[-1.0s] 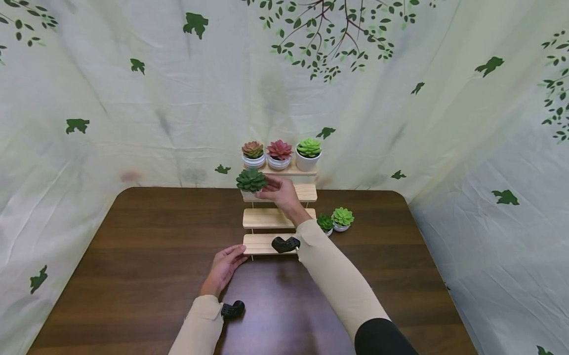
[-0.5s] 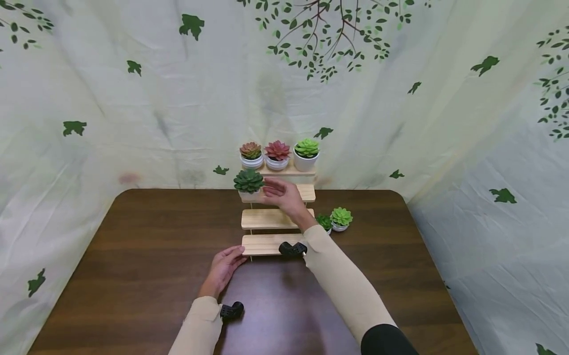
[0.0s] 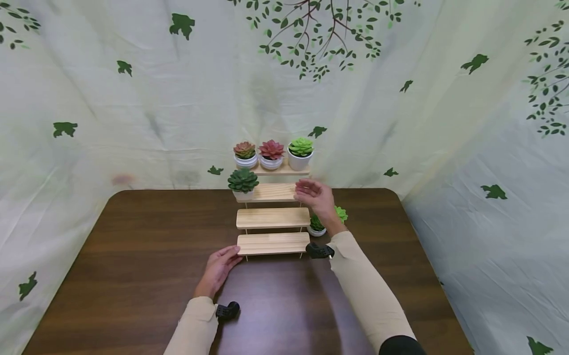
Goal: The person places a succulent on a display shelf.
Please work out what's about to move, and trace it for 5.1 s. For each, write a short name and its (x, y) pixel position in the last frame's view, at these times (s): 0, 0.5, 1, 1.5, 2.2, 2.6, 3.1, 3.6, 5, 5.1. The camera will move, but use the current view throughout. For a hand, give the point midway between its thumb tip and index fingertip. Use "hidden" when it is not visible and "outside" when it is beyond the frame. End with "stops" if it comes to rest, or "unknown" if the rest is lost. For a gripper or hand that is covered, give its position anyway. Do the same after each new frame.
light green succulent in white pot: (340, 215) (340, 215) (340, 215) (336, 217) (335, 218) (337, 218) (343, 214) (334, 203) (286, 183) (283, 184)
right hand: (289, 189) (318, 191) (327, 204) (326, 216) (326, 220) (328, 221) (333, 216) (325, 206) (276, 187) (274, 187)

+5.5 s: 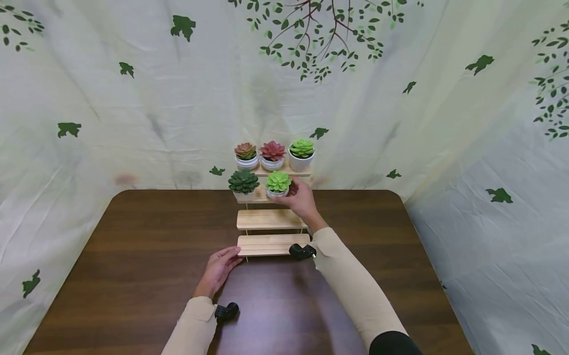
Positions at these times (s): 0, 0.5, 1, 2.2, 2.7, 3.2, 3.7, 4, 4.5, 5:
small dark green succulent in white pot: (316, 228) (316, 228) (316, 228) (316, 228) (316, 227) (316, 226) (319, 224) (322, 218) (325, 210) (323, 199)
right hand: (269, 187) (267, 187) (270, 188) (315, 216) (310, 225) (308, 226) (311, 224) (316, 218) (320, 211) (318, 201)

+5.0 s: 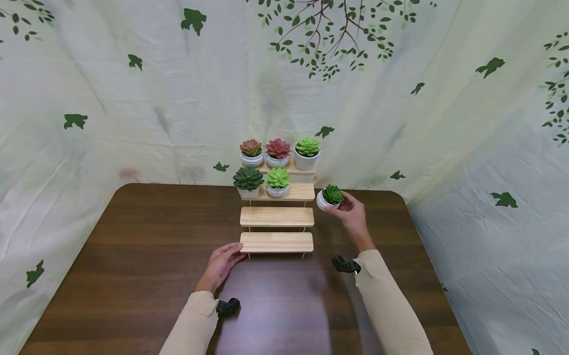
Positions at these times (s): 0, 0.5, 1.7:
small dark green succulent in white pot: (330, 198) (320, 191) (304, 184)
right hand: (322, 200) (311, 192) (297, 186)

